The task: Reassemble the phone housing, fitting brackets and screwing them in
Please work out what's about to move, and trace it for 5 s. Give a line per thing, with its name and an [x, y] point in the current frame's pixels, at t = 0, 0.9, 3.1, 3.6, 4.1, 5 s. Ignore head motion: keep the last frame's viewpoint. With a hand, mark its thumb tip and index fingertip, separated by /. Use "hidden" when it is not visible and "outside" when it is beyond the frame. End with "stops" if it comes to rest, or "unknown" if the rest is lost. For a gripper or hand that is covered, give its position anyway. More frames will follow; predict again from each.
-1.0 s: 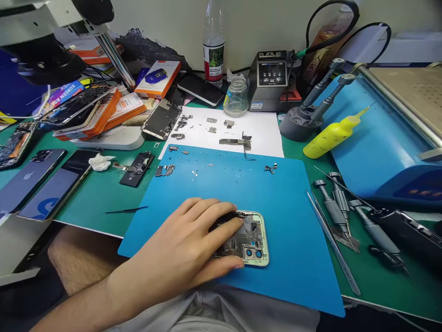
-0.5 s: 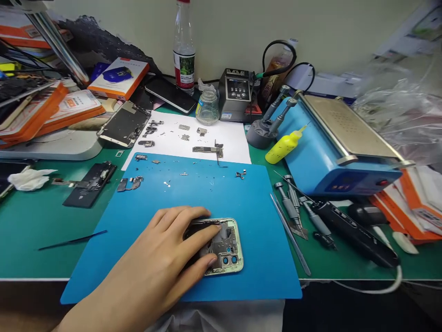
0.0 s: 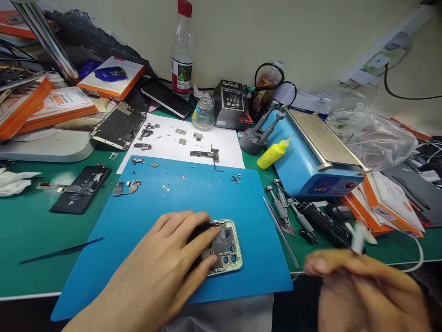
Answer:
opened light green phone housing: [211, 247] [215, 248] [204, 253] [206, 251] [203, 249] [199, 256]
white cigarette: [358, 240] [242, 199] hidden hidden hidden hidden
left hand: [213, 253]/[223, 232] [217, 220]/[215, 223] [204, 267]/[215, 233] [206, 270]/[211, 235] [196, 262]/[205, 235] [193, 273]/[203, 234]
right hand: [339, 253]/[332, 254] [233, 217]/[229, 210] unknown

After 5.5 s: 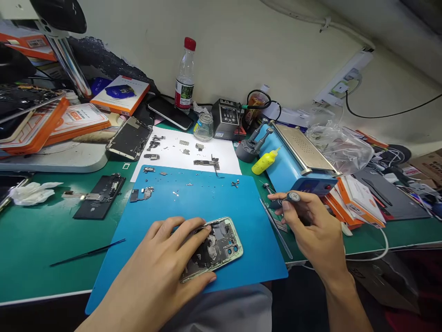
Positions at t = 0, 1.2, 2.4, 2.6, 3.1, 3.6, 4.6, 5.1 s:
gray precision screwdriver: [283, 201] [252, 194] [245, 214] [247, 214] [242, 211] [239, 213] [253, 243] [247, 243]
left hand: [207, 266]/[211, 230] [210, 277]/[214, 228] [218, 229]/[219, 226] [215, 224]/[219, 222] [213, 225]/[222, 218] [213, 228]/[223, 222] [214, 275]/[211, 251] [216, 274]/[215, 252]
right hand: [281, 202]/[281, 196] [250, 195]/[260, 193] [247, 213]/[254, 185] [247, 214]/[254, 185] [242, 210]/[249, 183] [241, 212]/[245, 185] [247, 240]/[265, 221] [242, 242]/[260, 223]

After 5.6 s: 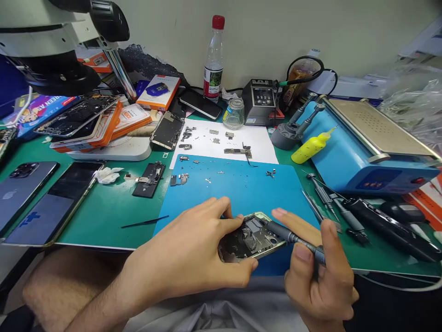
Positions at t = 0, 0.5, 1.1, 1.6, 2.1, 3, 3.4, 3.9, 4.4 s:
opened light green phone housing: [251, 240] [251, 239] [250, 240] [250, 241] [253, 245] [249, 244] [245, 254] stops
gray precision screwdriver: [290, 237] [289, 239] [289, 237] [287, 238] [309, 233] [283, 188] [289, 211] [281, 212] [280, 214]
left hand: [254, 261]/[252, 238] [253, 264]/[250, 243] [250, 266]/[251, 243] [250, 265]/[248, 246] [249, 274]/[250, 233] [244, 238]/[249, 215] [251, 229]/[257, 211] [252, 226]/[259, 220] [252, 229]/[260, 222]
right hand: [284, 239]/[316, 225] [294, 243]/[327, 234] [293, 239]/[321, 228] [292, 239]/[319, 229] [301, 229]/[334, 209] [289, 189]/[287, 188] [304, 205]/[296, 177] [293, 211]/[286, 181] [291, 209]/[285, 179]

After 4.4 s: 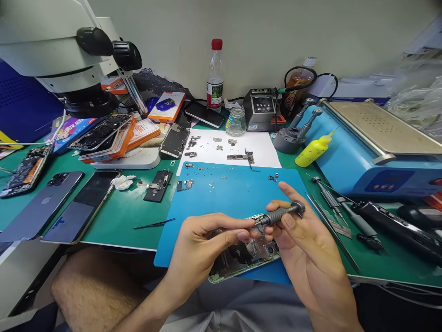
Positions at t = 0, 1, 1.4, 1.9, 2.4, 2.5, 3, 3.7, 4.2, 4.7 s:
opened light green phone housing: [243, 254] [243, 254] [243, 254] [243, 254] [243, 254] [243, 254] [243, 254] [251, 243] [247, 240] [247, 239]
gray precision screwdriver: [278, 216] [273, 217] [273, 217] [272, 218] [272, 218] [272, 218] [281, 218] [302, 245] [289, 242] [289, 238]
left hand: [249, 230]/[254, 222] [250, 237]/[254, 227] [250, 235]/[253, 227] [251, 236]/[253, 231] [250, 235]/[254, 229] [249, 234]/[253, 230] [243, 229]/[252, 217] [249, 267]/[244, 245] [252, 257]/[250, 240] [251, 259]/[251, 236]
right hand: [287, 211]/[283, 183] [282, 210]/[278, 184] [278, 209]/[275, 185] [277, 210]/[273, 184] [277, 208]/[273, 186] [277, 208]/[273, 186] [290, 206]/[281, 185] [300, 242]/[322, 224] [286, 239]/[305, 217] [283, 237]/[300, 214]

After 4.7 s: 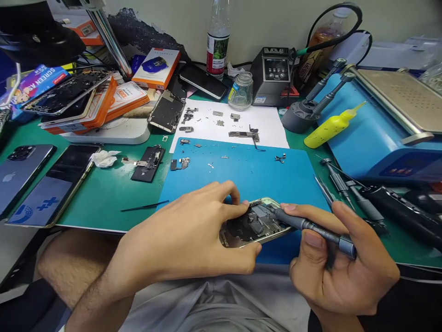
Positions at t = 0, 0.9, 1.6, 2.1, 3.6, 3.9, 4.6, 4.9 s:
gray precision screwdriver: [307, 226] [301, 223] [315, 221] [305, 220] [319, 225] [308, 226] [299, 222] [296, 220]
left hand: [259, 247]/[257, 221] [259, 246]/[251, 233] [259, 247]/[253, 229] [264, 250]/[250, 229] [259, 248]/[254, 227] [259, 246]/[257, 222] [261, 245]/[256, 223] [260, 245]/[252, 228]
right hand: [295, 223]/[331, 200] [289, 222]/[322, 196] [295, 217]/[344, 190] [297, 219]/[342, 188] [317, 219]/[375, 190] [303, 222]/[336, 188] [289, 219]/[316, 195] [283, 220]/[314, 195]

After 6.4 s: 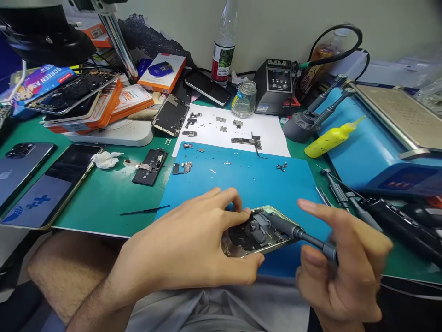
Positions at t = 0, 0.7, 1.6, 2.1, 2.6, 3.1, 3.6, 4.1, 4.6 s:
opened light green phone housing: [257, 234] [256, 242] [257, 235] [264, 243] [264, 243] [264, 243] [259, 237] [261, 242] [262, 241]
gray precision screwdriver: [298, 233] [361, 214] [331, 196] [304, 211] [307, 211] [304, 212] [338, 204] [325, 238] [321, 237]
left hand: [264, 260]/[260, 234] [255, 276]/[257, 221] [256, 243]/[253, 202] [273, 231]/[287, 218] [268, 226]/[284, 215] [267, 227]/[284, 218] [269, 258]/[258, 197] [266, 266]/[259, 226] [268, 266]/[265, 220]
right hand: [297, 232]/[331, 214] [327, 207]/[374, 187] [355, 188]/[353, 166] [316, 208]/[319, 175] [312, 211]/[318, 179] [313, 210]/[316, 178] [352, 202]/[360, 181] [317, 237]/[347, 217] [313, 238]/[346, 217]

